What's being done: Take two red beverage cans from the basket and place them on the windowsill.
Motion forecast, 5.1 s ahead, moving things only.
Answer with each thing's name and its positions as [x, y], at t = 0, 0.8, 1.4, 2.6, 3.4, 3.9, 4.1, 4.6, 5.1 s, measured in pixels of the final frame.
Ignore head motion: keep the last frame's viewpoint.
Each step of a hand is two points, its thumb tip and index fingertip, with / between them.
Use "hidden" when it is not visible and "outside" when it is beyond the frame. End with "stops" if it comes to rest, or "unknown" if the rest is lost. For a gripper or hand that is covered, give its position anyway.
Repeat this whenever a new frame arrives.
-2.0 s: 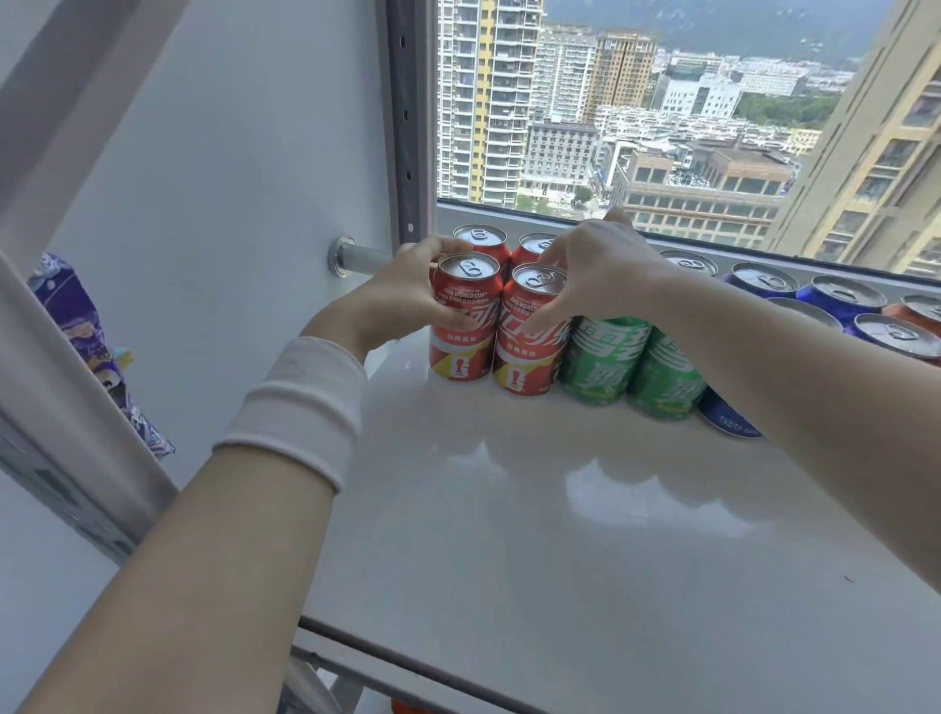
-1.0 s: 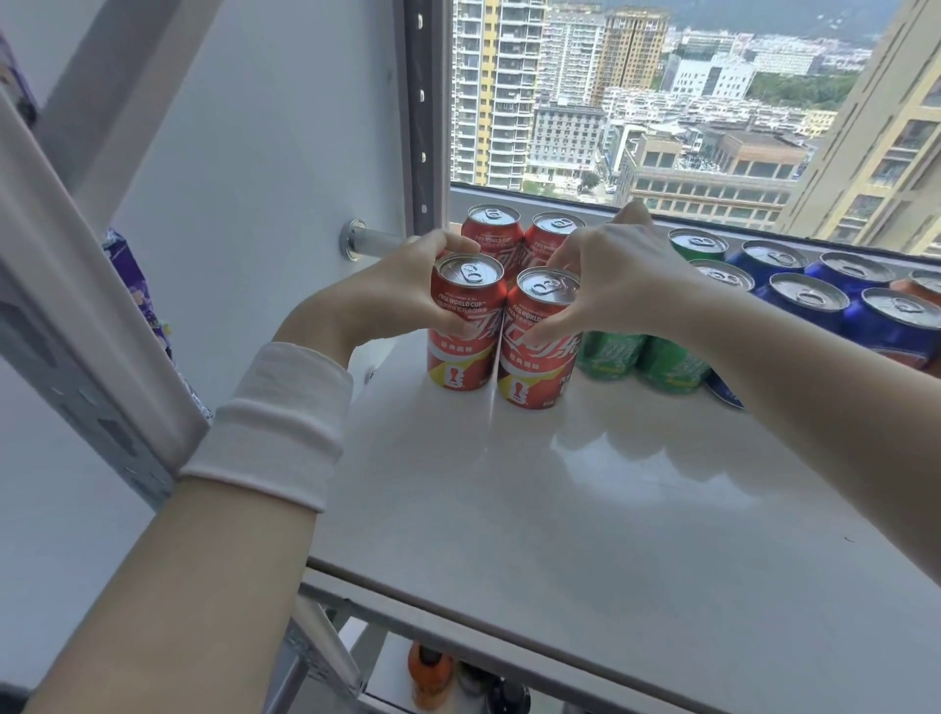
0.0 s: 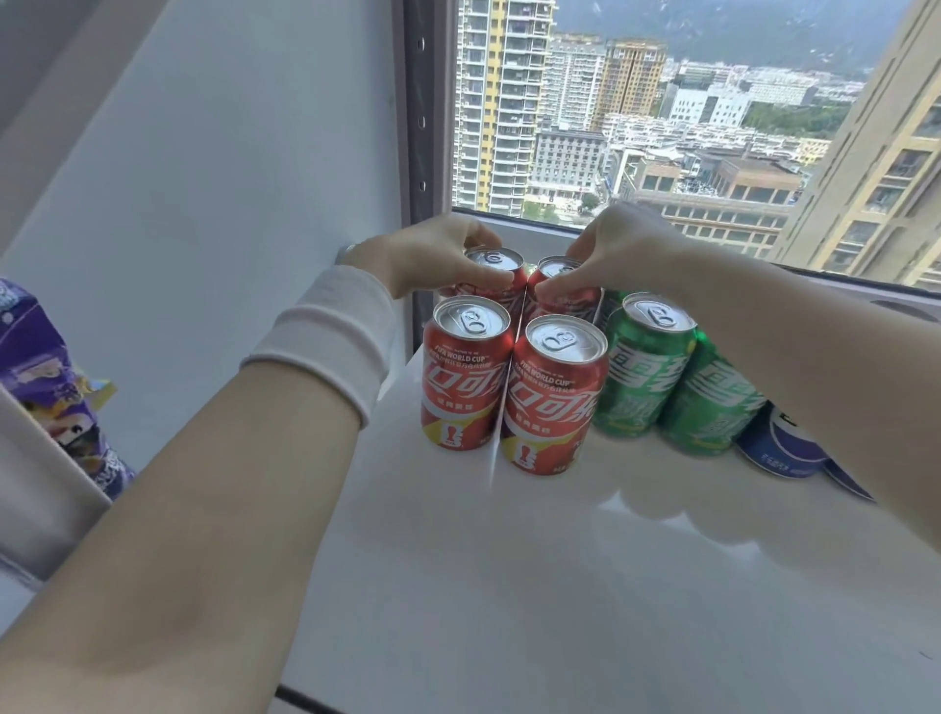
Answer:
red Coca-Cola can: [562, 291] [564, 303] hidden hidden [599, 324] stops
green Sprite can: [643, 365] [643, 365] [676, 381] [659, 421] stops
green Sprite can: [715, 397] [715, 397] [729, 388] [744, 436] stops
green Sprite can: [632, 288] [632, 288] [632, 288] [632, 288] [640, 312] [652, 327] [676, 332] stops
green Sprite can: [730, 300] [730, 300] [730, 300] [730, 300] [732, 326] [742, 332] [752, 331] stops
left hand: [517, 279]/[501, 246] [528, 267]/[497, 260] [688, 353]/[661, 276] [724, 333]/[683, 288] [684, 327]/[683, 292] [716, 314]/[687, 295] [751, 303]/[720, 262] outside unknown
right hand: [528, 291]/[567, 277] [554, 272]/[580, 255] [699, 347]/[754, 323] [751, 337]/[753, 301] [711, 333]/[735, 322] [717, 318]/[745, 327] [753, 302]/[775, 292] outside unknown

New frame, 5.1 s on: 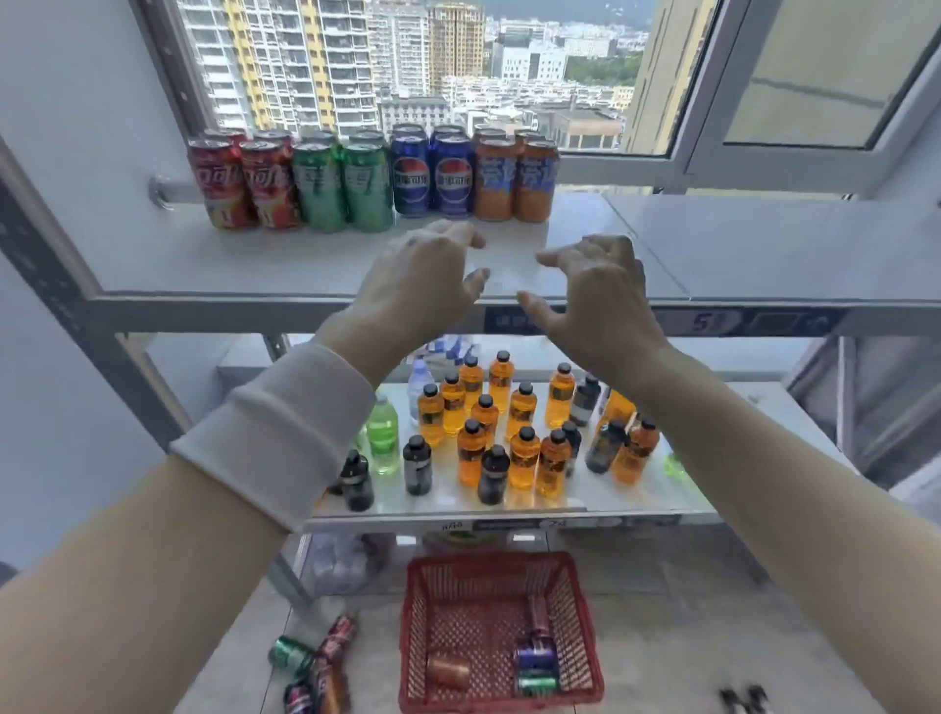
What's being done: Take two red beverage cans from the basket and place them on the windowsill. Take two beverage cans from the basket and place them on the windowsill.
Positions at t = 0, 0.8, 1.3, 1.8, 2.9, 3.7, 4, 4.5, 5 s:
orange Fanta can: [448, 673] [448, 673] [448, 673] [447, 684] [478, 643] [475, 538] [452, 486] [340, 304] [432, 215]
blue Pepsi can: [535, 655] [535, 655] [535, 655] [525, 656] [517, 629] [527, 526] [509, 475] [439, 305] [526, 228]
left hand: [488, 263]/[482, 229] [499, 611]/[492, 583] [469, 660]/[466, 658] [452, 653]/[443, 667] [483, 617]/[490, 624] [490, 523]/[492, 519] [468, 478]/[469, 464] [348, 306]/[351, 285] [443, 223]/[432, 193]
right hand: [515, 285]/[540, 240] [576, 655]/[586, 617] [544, 677]/[553, 652] [531, 669]/[523, 643] [520, 660]/[514, 610] [534, 541]/[530, 501] [507, 486]/[510, 449] [428, 326]/[433, 307] [508, 251]/[533, 206]

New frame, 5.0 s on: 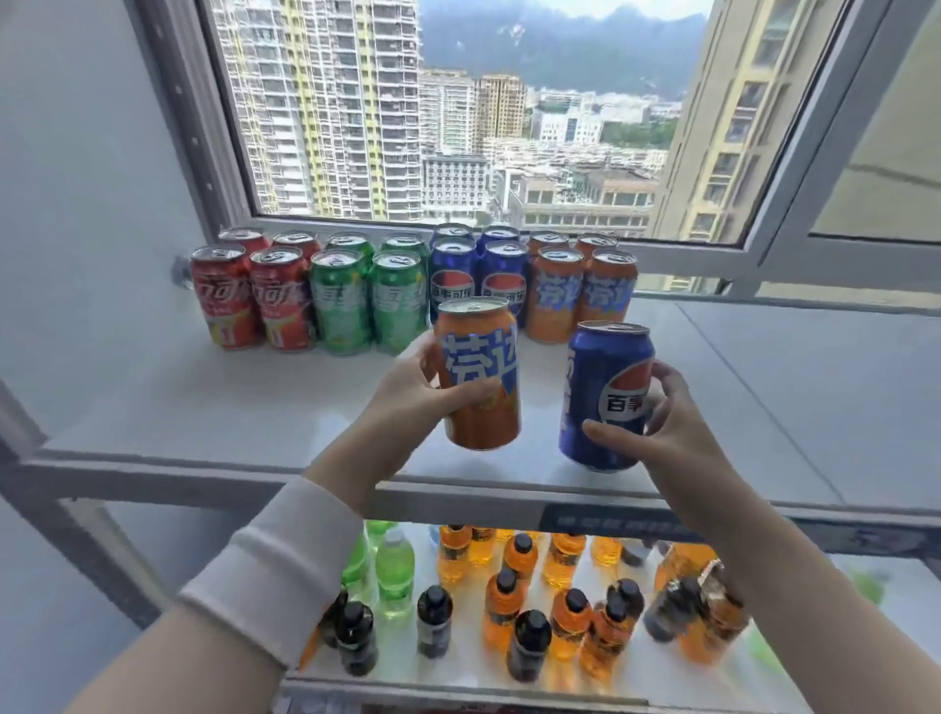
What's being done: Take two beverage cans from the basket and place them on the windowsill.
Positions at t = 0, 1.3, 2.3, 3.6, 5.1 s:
orange Fanta can: [478, 371] [632, 327] stops
blue Pepsi can: [607, 395] [731, 351] [493, 323] [462, 312] hidden
left hand: [493, 388]/[481, 344] [652, 343]/[609, 293] [429, 282]/[425, 257] [425, 275]/[422, 249] outside
right hand: [582, 431]/[617, 364] [697, 381]/[753, 324] [466, 354]/[506, 292] [435, 345]/[486, 288] outside

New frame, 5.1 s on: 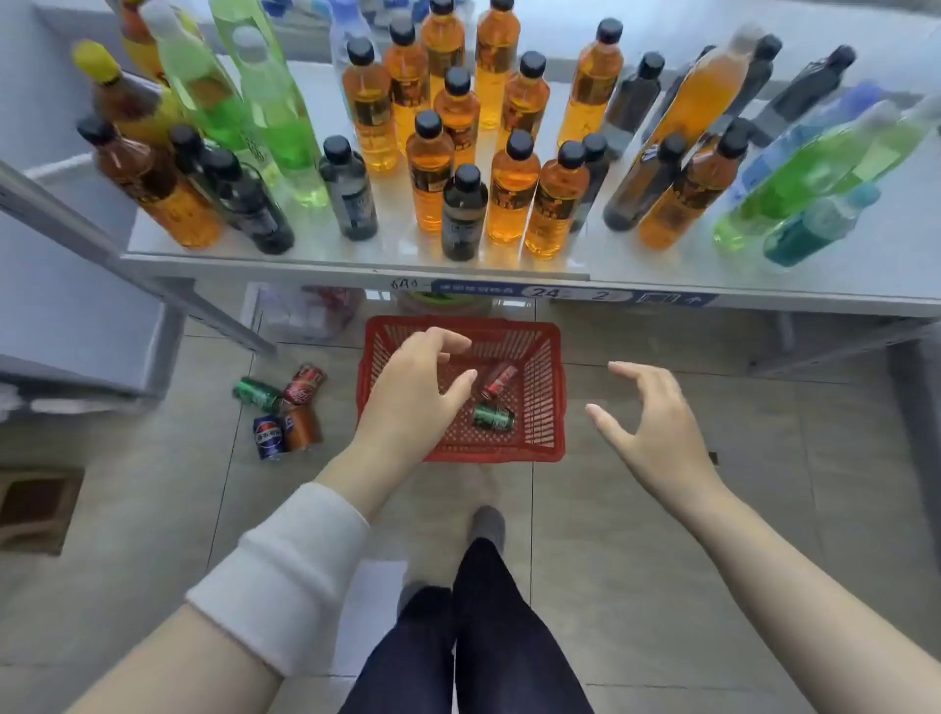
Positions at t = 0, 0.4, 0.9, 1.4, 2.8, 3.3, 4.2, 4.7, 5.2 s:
red Coca-Cola can: [498, 381] [498, 381] [497, 376] [479, 383] outside hidden hidden hidden hidden
green Sprite can: [493, 418] [493, 418] [488, 417] [499, 419] [4, 272] hidden hidden hidden hidden
left hand: [473, 372]/[468, 347] [475, 411]/[465, 404] [505, 394]/[491, 382] [481, 393]/[471, 373] unknown
right hand: [587, 409]/[605, 367] [505, 430]/[521, 415] [502, 426]/[508, 400] [497, 430]/[510, 403] unknown

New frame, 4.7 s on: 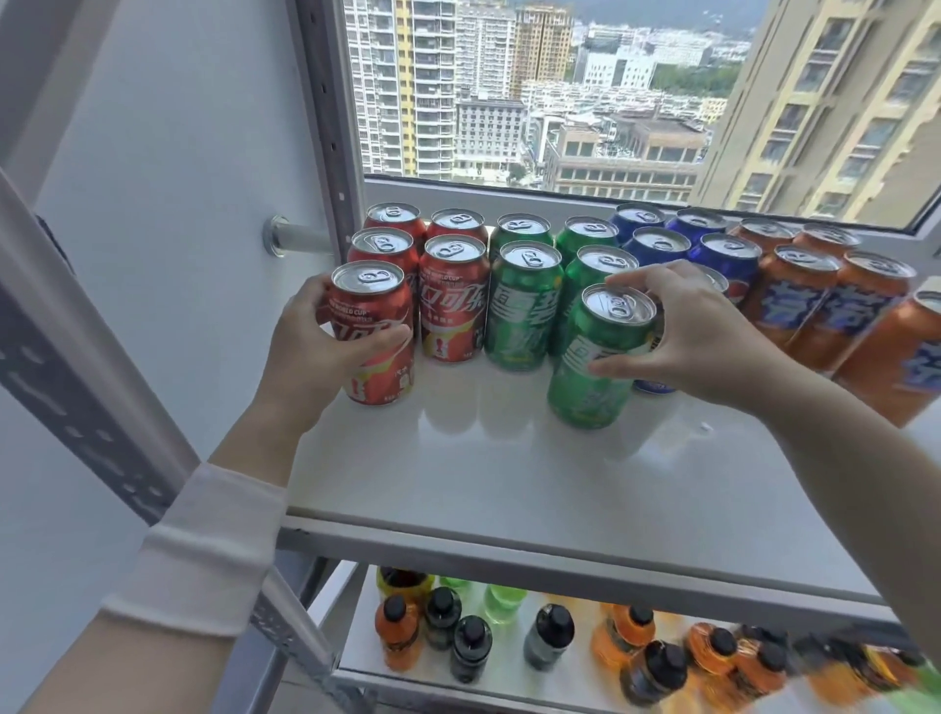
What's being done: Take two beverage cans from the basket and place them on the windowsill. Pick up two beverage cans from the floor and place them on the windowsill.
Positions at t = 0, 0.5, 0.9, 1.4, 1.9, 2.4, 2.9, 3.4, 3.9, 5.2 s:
left hand: [411, 332]/[367, 277] [407, 341]/[350, 268] [407, 362]/[345, 275] [412, 378]/[318, 288] outside/[366, 543] unknown
right hand: [585, 367]/[598, 273] [594, 365]/[605, 267] [595, 367]/[606, 266] [609, 366]/[676, 258] outside/[867, 615] outside outside outside outside outside

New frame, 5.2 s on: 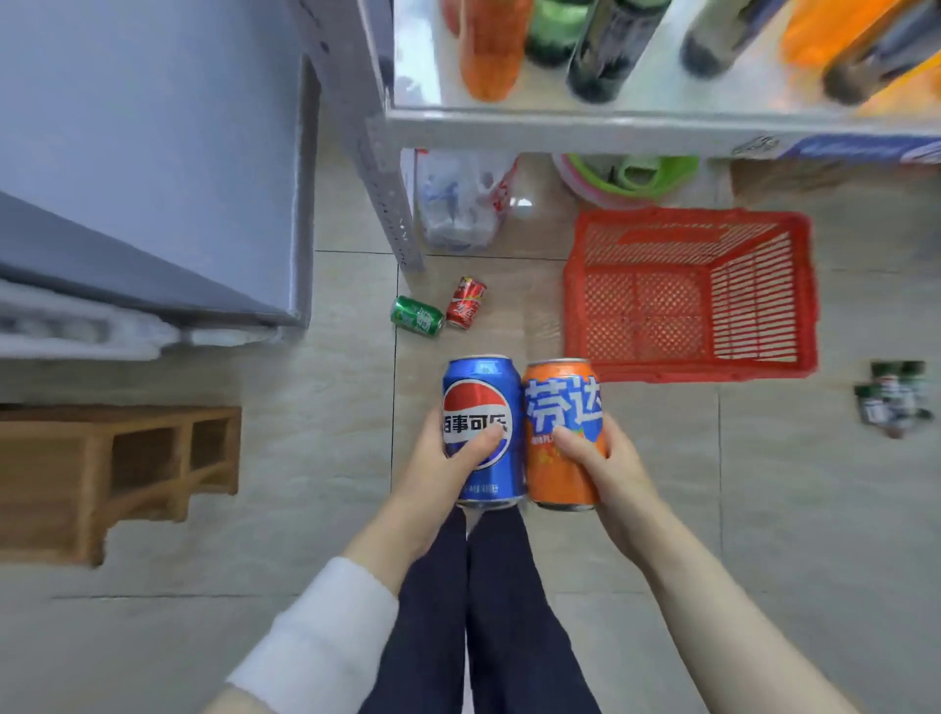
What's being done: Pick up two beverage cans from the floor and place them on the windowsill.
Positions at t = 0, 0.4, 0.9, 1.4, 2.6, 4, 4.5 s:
blue Pepsi can: [482, 430] [895, 443] hidden hidden hidden hidden hidden
orange Fanta can: [563, 433] outside hidden hidden hidden hidden hidden
left hand: [506, 434]/[487, 409] outside/[874, 378] unknown
right hand: [551, 444]/[544, 409] outside unknown

